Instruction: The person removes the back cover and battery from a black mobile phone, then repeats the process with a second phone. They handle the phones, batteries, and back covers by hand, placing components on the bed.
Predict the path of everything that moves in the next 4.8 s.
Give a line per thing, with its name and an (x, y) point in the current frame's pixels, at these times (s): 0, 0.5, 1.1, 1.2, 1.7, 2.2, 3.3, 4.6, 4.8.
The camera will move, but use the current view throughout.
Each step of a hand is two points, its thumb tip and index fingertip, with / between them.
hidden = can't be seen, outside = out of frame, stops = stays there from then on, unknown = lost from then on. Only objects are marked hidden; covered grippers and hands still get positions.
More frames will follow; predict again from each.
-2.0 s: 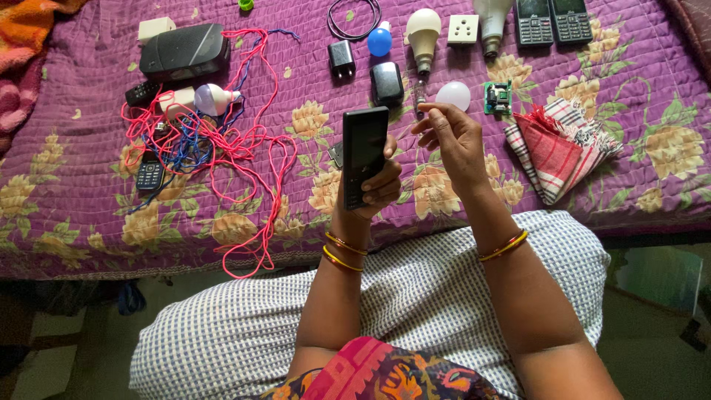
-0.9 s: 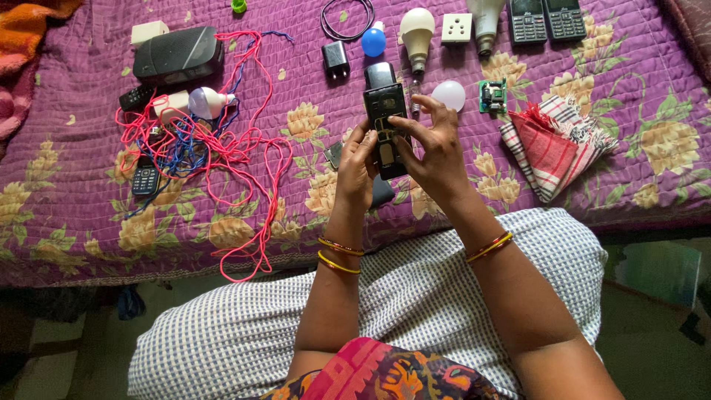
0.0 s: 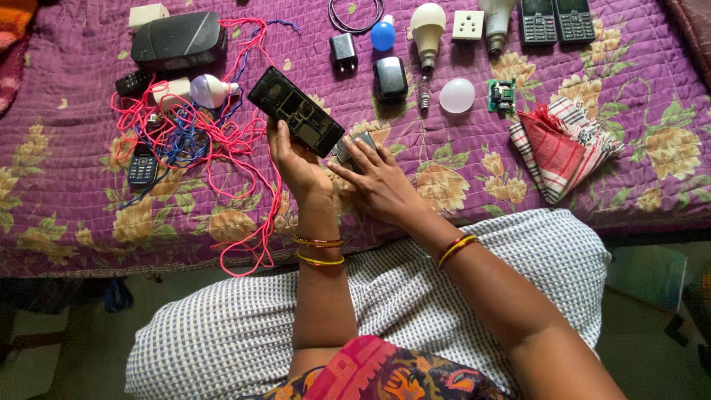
black phone with open back: (295, 111) (311, 116) (424, 163) stops
small thin metal plate: (343, 152) (359, 150) (428, 127) (426, 132) (411, 135) stops
left hand: (280, 126)/(277, 106) (294, 123)/(294, 108) (408, 141)/(405, 123) (403, 134)/(410, 123) (399, 135)/(404, 130) (393, 136)/(399, 131) (397, 134)/(398, 123) (401, 135)/(398, 130) (402, 138)/(399, 128)
right hand: (346, 189)/(332, 161) (367, 161)/(368, 152) (442, 116)/(435, 111) (439, 119)/(433, 114) (426, 126)/(417, 125) (430, 124)/(419, 123) (424, 126)/(416, 123) (412, 133)/(412, 130) (411, 134)/(410, 126)

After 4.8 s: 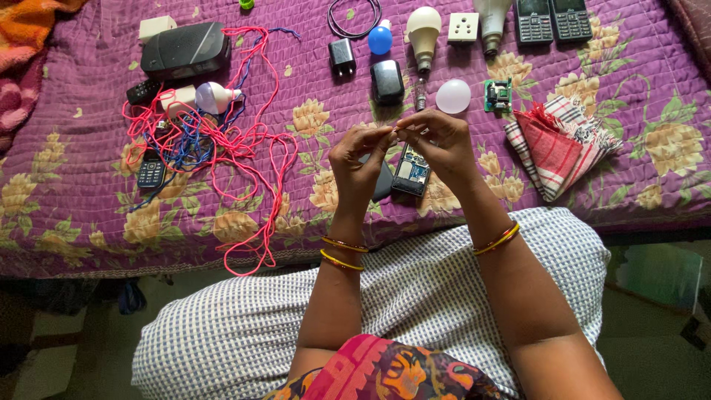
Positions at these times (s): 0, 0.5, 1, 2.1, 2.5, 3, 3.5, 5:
small thin metal plate: (396, 133) (397, 134) (392, 133) (402, 140) (411, 135) (421, 143) (418, 152) (418, 158)
left hand: (392, 137)/(388, 128) (395, 136)/(393, 128) (381, 135)/(387, 121) (384, 141)/(388, 132) (389, 138)/(393, 132) (394, 139)/(395, 130) (406, 159)/(404, 143) (412, 164)/(408, 142)
right hand: (400, 134)/(400, 126) (401, 132)/(401, 126) (399, 143)/(399, 135) (417, 134)/(411, 126) (416, 132)/(412, 122) (431, 140)/(432, 133) (428, 147)/(429, 143) (429, 157)/(426, 147)

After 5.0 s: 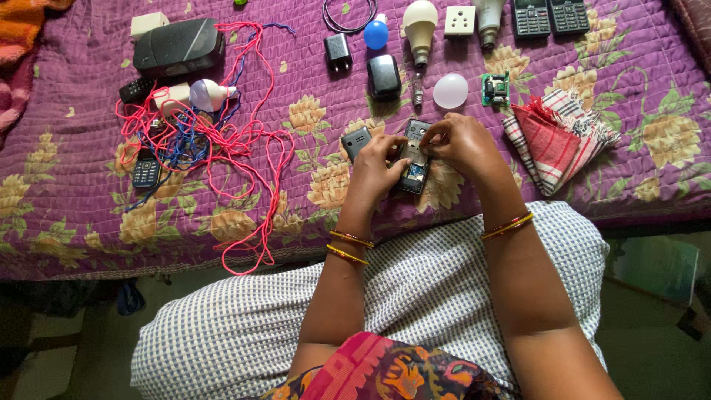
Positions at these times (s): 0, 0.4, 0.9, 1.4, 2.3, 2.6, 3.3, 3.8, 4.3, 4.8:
black phone with open back: (417, 157) (416, 158) (416, 159) (416, 159) (422, 163) (420, 160) (413, 160) (411, 142) (405, 141) (413, 141)
small thin metal plate: (417, 153) (415, 156) (415, 156) (415, 156) (420, 158) (421, 160) (414, 152) (410, 139) (406, 141) (413, 136)
left hand: (410, 160)/(406, 138) (413, 168)/(409, 144) (414, 166)/(410, 148) (413, 168)/(411, 151) (407, 157)/(404, 152) (406, 166)/(409, 154) (403, 155)/(397, 132) (395, 142)/(396, 123) (396, 144)/(386, 121) (397, 151)/(398, 125)
right hand: (427, 153)/(424, 143) (428, 157)/(419, 140) (426, 162)/(417, 138) (423, 163)/(417, 151) (438, 159)/(421, 150) (436, 165)/(419, 156) (429, 151)/(424, 130) (415, 139)/(414, 104) (413, 139)/(412, 104) (419, 133)/(416, 103)

